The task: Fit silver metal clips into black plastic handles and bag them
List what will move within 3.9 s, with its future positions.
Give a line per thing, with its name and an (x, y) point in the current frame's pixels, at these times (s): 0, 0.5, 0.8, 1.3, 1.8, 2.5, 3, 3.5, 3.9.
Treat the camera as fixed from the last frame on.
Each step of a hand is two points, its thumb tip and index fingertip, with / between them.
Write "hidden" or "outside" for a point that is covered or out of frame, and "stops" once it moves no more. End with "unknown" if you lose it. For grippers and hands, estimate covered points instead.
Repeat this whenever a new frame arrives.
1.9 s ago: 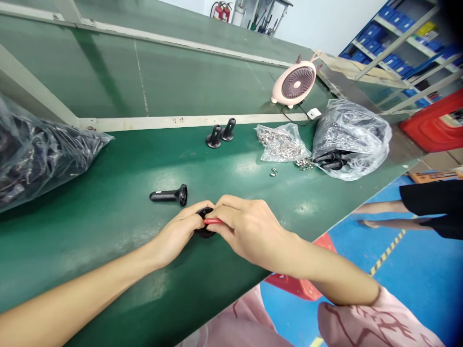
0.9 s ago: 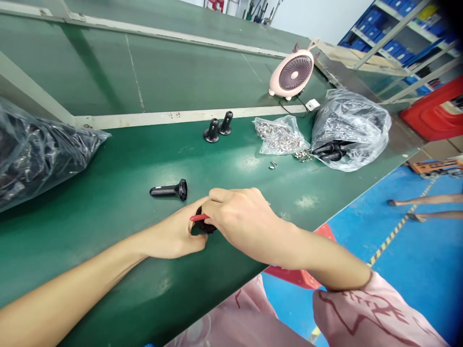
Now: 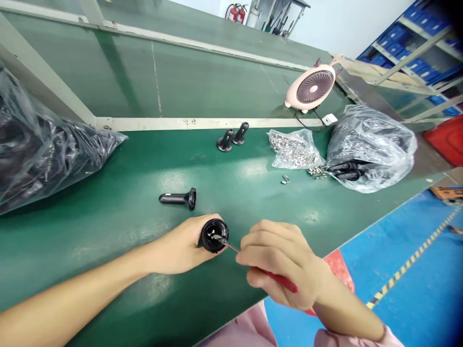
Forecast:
red-handled metal tool: (257, 265) (253, 275) (249, 261) (304, 221) (252, 177) (252, 177) (252, 182) (252, 186) (260, 181)
black plastic handle: (214, 235) (214, 233) (213, 235) (213, 233) (204, 220) (168, 197) hidden hidden hidden
left hand: (226, 243)/(215, 244) (229, 242)/(226, 241) (223, 245)/(225, 247) (227, 242)/(226, 236) (208, 193)/(228, 223) (185, 210)/(183, 183) unknown
right hand: (245, 272)/(238, 262) (231, 266)/(232, 262) (226, 246)/(224, 251) (279, 213)/(265, 226) (262, 158)/(255, 171) (262, 156)/(255, 171) unknown

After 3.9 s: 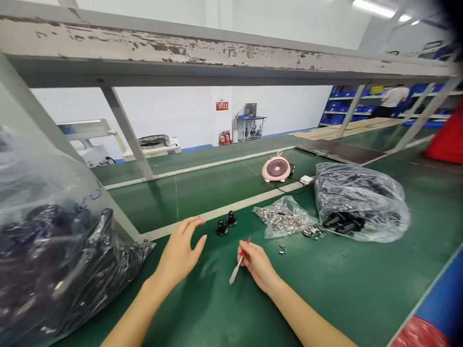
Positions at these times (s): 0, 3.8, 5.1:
red-handled metal tool: (240, 260) hidden (282, 246)
black plastic handle: hidden (316, 235) (188, 296)
black plastic handle: hidden (337, 251) (208, 276)
right hand: (238, 238)/(239, 252) (325, 232)/(324, 237) (277, 253)/(277, 246)

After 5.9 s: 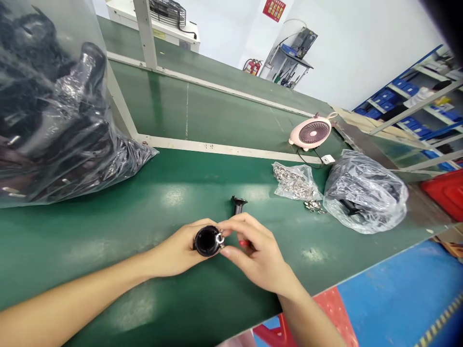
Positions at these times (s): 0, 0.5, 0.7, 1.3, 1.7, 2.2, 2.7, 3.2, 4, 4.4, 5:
red-handled metal tool: (245, 243) (223, 251) (228, 251) (274, 233) (265, 211) (279, 200) (291, 207) (251, 237) (247, 247) (243, 253) (236, 262)
black plastic handle: (238, 205) (238, 205) (238, 205) (262, 230) (252, 206) (249, 200) stops
silver metal clip: (219, 238) (209, 239) (211, 236) (207, 236) (207, 237) (208, 239) (209, 237) (209, 245) (209, 242) (207, 242) (206, 245)
left hand: (220, 248)/(223, 243) (204, 258)/(218, 252) (207, 249)/(224, 243) (215, 235)/(221, 241) (214, 236)/(220, 242) (212, 238)/(220, 244) (212, 237)/(221, 241) (220, 243)/(223, 246) (220, 265)/(223, 243) (222, 264)/(220, 244) (218, 271)/(217, 248)
right hand: (224, 248)/(218, 227) (211, 255)/(204, 249) (213, 250)/(207, 247) (261, 239)/(254, 222) (247, 213)/(246, 204) (259, 201)/(261, 190) (291, 201)/(276, 201) (258, 237)/(242, 239) (250, 250)/(236, 255) (246, 259)/(233, 261) (233, 282)/(223, 267)

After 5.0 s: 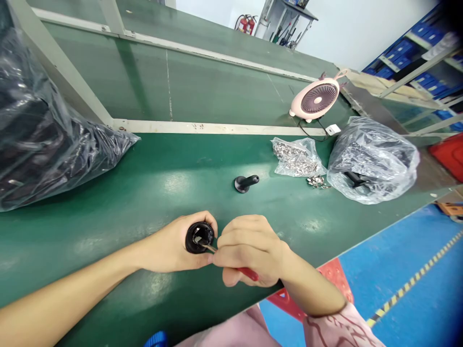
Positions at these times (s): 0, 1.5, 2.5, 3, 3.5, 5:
red-handled metal tool: (228, 259) hidden (220, 231) (214, 234) (283, 245) (220, 242)
left hand: (214, 262)/(212, 239) (201, 234)/(214, 234) (203, 230)/(210, 236) (212, 250)/(215, 242) (215, 247)/(217, 237) (216, 248)/(207, 243)

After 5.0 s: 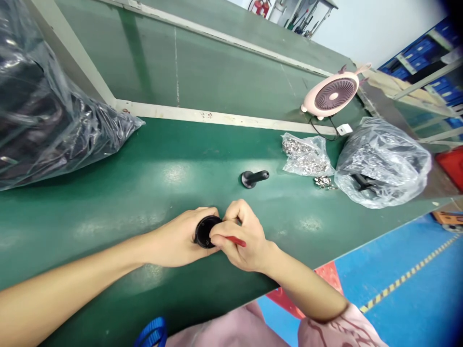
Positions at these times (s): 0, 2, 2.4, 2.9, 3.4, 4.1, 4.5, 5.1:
red-handled metal tool: (230, 239) (297, 218) (349, 184) (359, 195) (307, 208) (225, 227) (231, 220) (267, 221)
black plastic handle: (253, 178) (253, 178) (256, 174) (228, 197) (218, 224) stops
silver metal clip: hidden hidden hidden (342, 194) (277, 199) (216, 219) (219, 223) (220, 221)
right hand: (216, 238)/(213, 238) (324, 188)/(287, 213) (350, 183)/(335, 184) (347, 195)/(345, 193) (292, 196)/(286, 193) (235, 218)/(223, 216) (230, 219)/(221, 210) (268, 225)/(249, 222)

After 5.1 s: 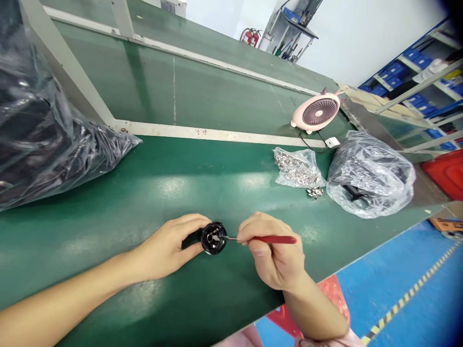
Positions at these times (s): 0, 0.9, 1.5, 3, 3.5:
red-handled metal tool: (255, 239) (252, 251) (247, 248) (221, 261) (245, 220)
right hand: (255, 243)/(238, 241) (241, 254)/(232, 255) (238, 256)/(229, 253) (206, 243)/(208, 250) (247, 214)/(235, 224)

